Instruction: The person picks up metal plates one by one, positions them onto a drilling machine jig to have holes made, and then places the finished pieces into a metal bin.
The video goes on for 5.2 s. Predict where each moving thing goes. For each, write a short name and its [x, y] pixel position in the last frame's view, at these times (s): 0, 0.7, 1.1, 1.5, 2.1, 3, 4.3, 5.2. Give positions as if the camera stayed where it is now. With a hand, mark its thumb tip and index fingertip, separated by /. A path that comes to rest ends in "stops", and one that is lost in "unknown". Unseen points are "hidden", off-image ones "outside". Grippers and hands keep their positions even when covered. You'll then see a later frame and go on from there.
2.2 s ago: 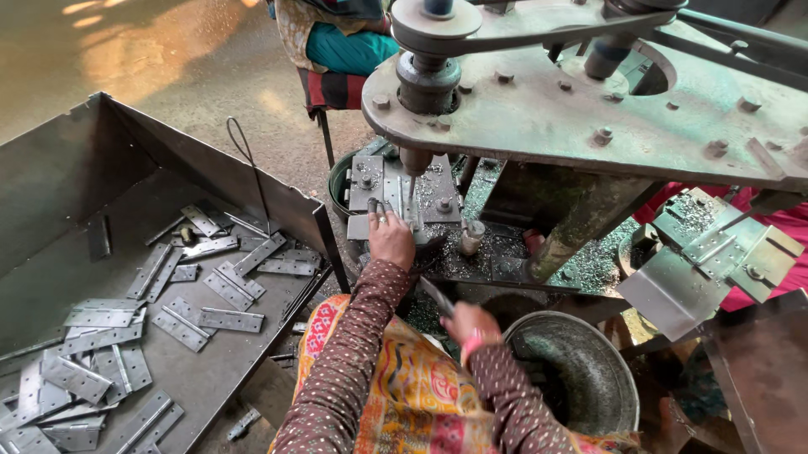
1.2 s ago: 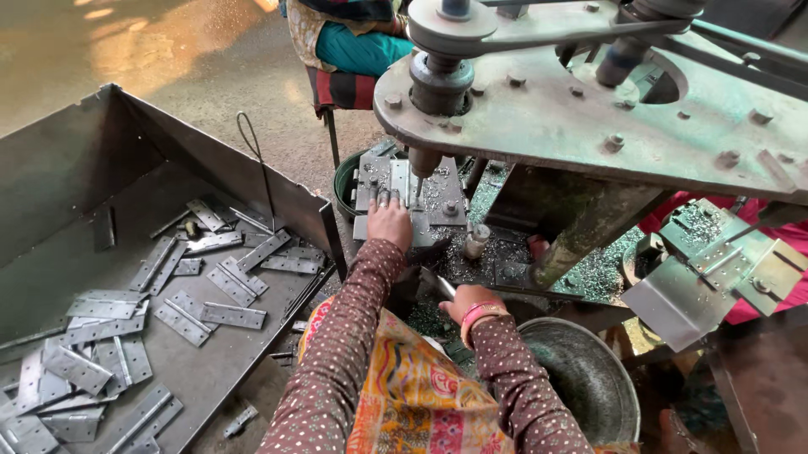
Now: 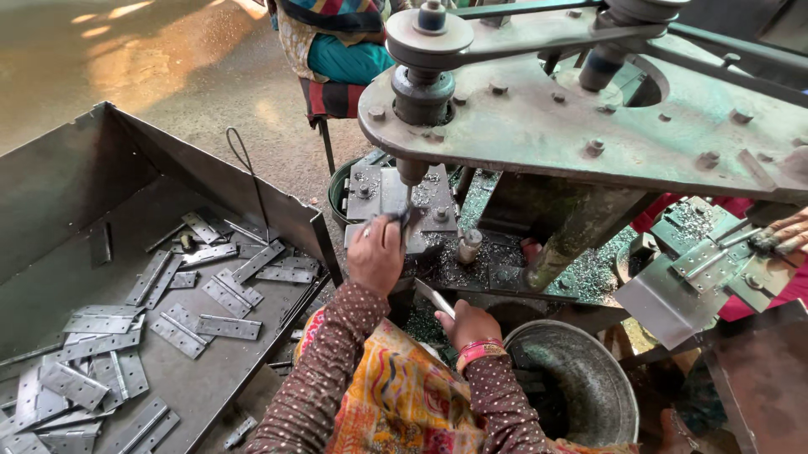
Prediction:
drill press feed lever: [434, 299] [433, 288] [434, 294] [437, 293] [436, 291] [452, 308] [452, 289] [455, 302]
steel hinge plate: [407, 222] [404, 229] [401, 208] [400, 201] [401, 188] [399, 183] [405, 181] [405, 181]
steel hinge plate: hidden hidden hidden hidden hidden hidden [183, 369] [204, 360]
left hand: [402, 230]/[397, 229] [410, 247]/[397, 235] [400, 240]/[393, 228] [401, 226]/[395, 220] [403, 221]/[400, 217] [406, 226]/[407, 217] [163, 396]/[154, 374] [185, 360]/[178, 353]
right hand: [439, 314]/[461, 319] [435, 311]/[457, 307] [438, 327]/[455, 325] [442, 319]/[457, 317] [437, 318]/[459, 312] [455, 333]/[477, 340] [469, 314]/[486, 313] [464, 319]/[480, 322]

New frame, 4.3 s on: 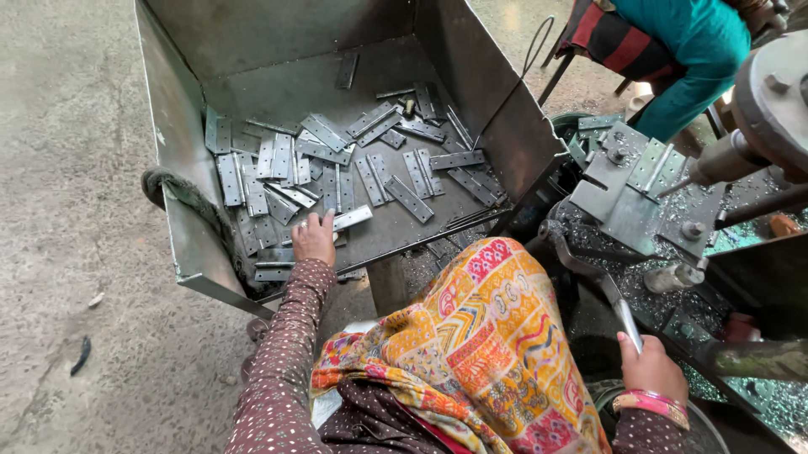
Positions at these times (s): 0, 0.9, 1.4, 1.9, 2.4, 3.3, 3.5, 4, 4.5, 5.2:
drill press feed lever: [615, 300] [613, 314] [601, 305] [605, 300] [589, 312] [602, 289] [590, 313] [589, 309] [601, 299] [610, 299]
steel hinge plate: [347, 221] [364, 223] [588, 200] [622, 216] [624, 211] [625, 196] [628, 195] [629, 184] [635, 173] [625, 225]
left hand: [326, 232]/[328, 211] [353, 215]/[350, 207] [581, 198]/[575, 181] [618, 238]/[612, 215] [604, 230]/[604, 210] [604, 224]/[600, 213] [604, 221]/[601, 212] [608, 217]/[606, 207] [606, 201]/[604, 201] [601, 254]/[606, 238]
right hand: [622, 334]/[637, 344] [614, 335]/[626, 348] [601, 328]/[615, 340] [597, 331]/[616, 338] [582, 332]/[595, 340] [597, 322]/[616, 331] [581, 336]/[598, 345] [577, 334]/[594, 346] [591, 323]/[610, 334] [624, 316]/[630, 331]

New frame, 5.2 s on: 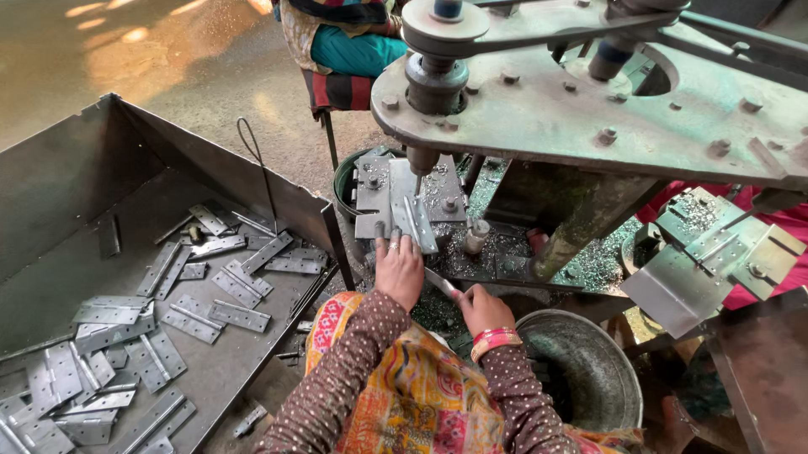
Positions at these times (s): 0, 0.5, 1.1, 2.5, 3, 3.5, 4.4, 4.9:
drill press feed lever: [442, 285] [440, 289] [441, 285] [439, 286] [443, 293] [440, 295] [460, 289] [458, 287]
steel hinge plate: [414, 224] [398, 199] [406, 215] [404, 199] [406, 183] [386, 172] [411, 170] [411, 170]
steel hinge plate: hidden hidden hidden hidden hidden hidden [50, 448] [129, 407]
left hand: [412, 256]/[409, 242] [414, 205]/[405, 204] [417, 234]/[401, 220] [405, 221]/[401, 217] [406, 220]/[403, 210] [392, 219]/[391, 223] [73, 433]/[56, 434] [141, 429]/[107, 428]
right hand: [457, 293]/[470, 300] [452, 298]/[465, 307] [444, 302]/[464, 309] [450, 307]/[462, 308] [449, 314]/[463, 315] [445, 319]/[465, 322] [470, 311]/[491, 320] [467, 309]/[488, 317]

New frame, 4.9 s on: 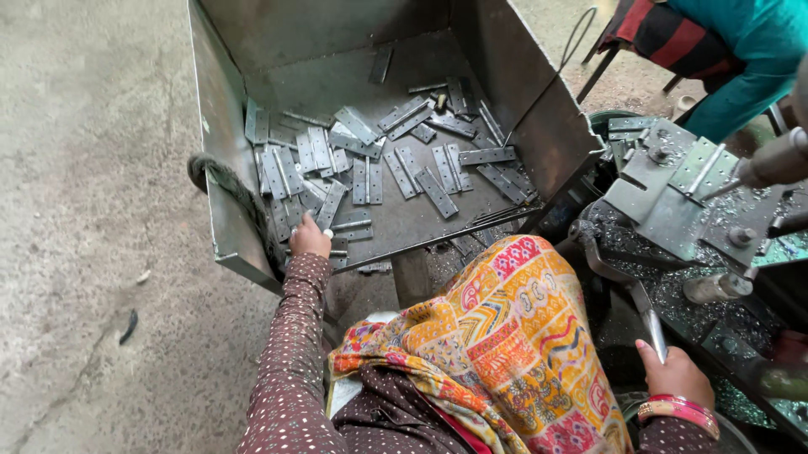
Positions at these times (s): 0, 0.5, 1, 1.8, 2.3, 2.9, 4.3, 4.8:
drill press feed lever: [646, 313] [651, 324] [643, 315] [656, 302] [655, 302] [650, 298] [648, 301] [644, 293]
steel hinge plate: [326, 209] [355, 206] [643, 226] [672, 227] [675, 207] [674, 205] [686, 178] [687, 176]
left hand: [325, 229]/[308, 213] [352, 218]/[330, 209] [619, 229]/[619, 210] [666, 259]/[655, 234] [666, 231]/[650, 226] [648, 234]/[642, 222] [665, 214]/[657, 211] [657, 216]/[655, 206]
right hand: [641, 340]/[656, 364] [641, 343]/[656, 359] [631, 336]/[648, 352] [644, 331]/[663, 340] [645, 332]/[661, 342] [637, 330]/[655, 341] [634, 328]/[653, 340] [636, 321]/[655, 331]

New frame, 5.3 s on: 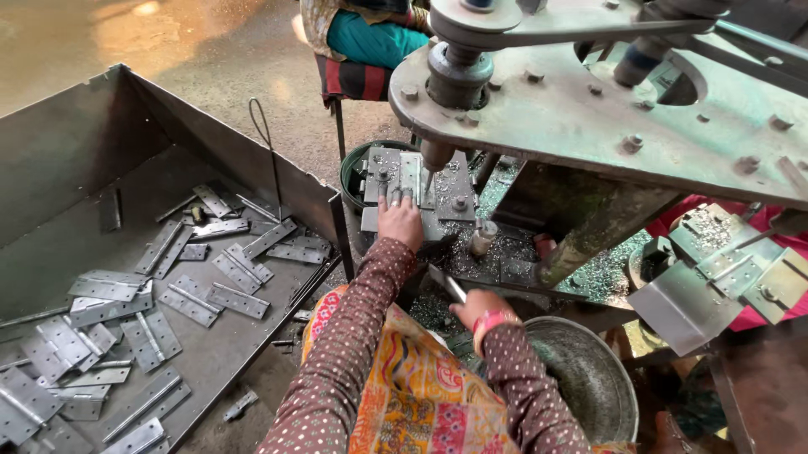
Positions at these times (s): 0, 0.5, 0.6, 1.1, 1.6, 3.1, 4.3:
drill press feed lever: [448, 285] [449, 306] [450, 287] [453, 281] [453, 281] [452, 292] [451, 300]
steel hinge plate: [417, 180] [416, 181] [417, 177] [440, 240] [392, 208] [420, 199] [420, 177]
left hand: [409, 217]/[409, 210] [411, 209]/[409, 213] [412, 208]/[409, 210] [427, 248]/[426, 241] [421, 227]/[396, 213] [418, 231]/[411, 226] [421, 213]/[418, 203]
right hand: [453, 308]/[472, 309] [450, 323]/[469, 329] [452, 300]/[474, 308] [473, 263]/[489, 260] [472, 265]/[484, 271] [455, 327]/[471, 330] [454, 320]/[473, 324]

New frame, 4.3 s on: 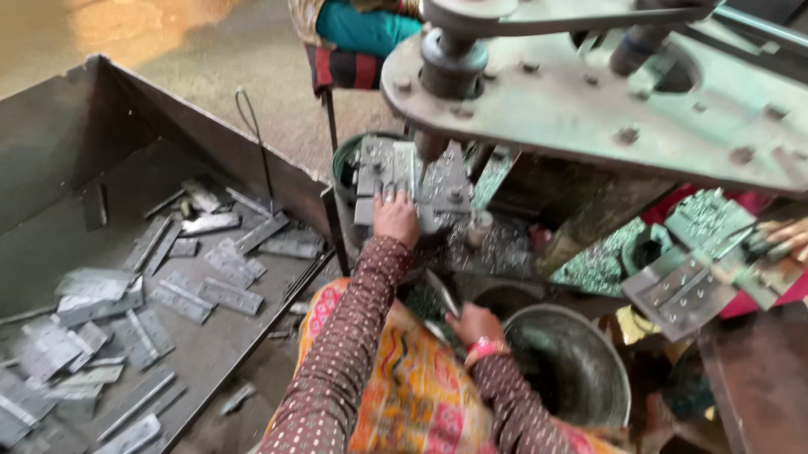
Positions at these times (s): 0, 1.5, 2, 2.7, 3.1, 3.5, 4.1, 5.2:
drill press feed lever: [442, 294] [460, 281] [461, 283] [453, 285] [452, 283] [447, 275] [444, 279] [444, 284]
steel hinge plate: [143, 338] [139, 324] [197, 339] [229, 306] [373, 205] [412, 216] [415, 183] [413, 181]
left hand: [409, 207]/[406, 197] [172, 322]/[162, 320] [192, 327]/[176, 309] [234, 299]/[228, 288] [374, 225]/[365, 198] [423, 241]/[409, 231] [412, 211]/[407, 197] [413, 210]/[406, 201]
right hand: [445, 313]/[464, 317] [470, 302]/[490, 306] [466, 300]/[487, 305] [458, 303]/[478, 308] [454, 301]/[473, 305] [453, 301]/[474, 299] [448, 311]/[466, 310] [448, 312]/[465, 312]

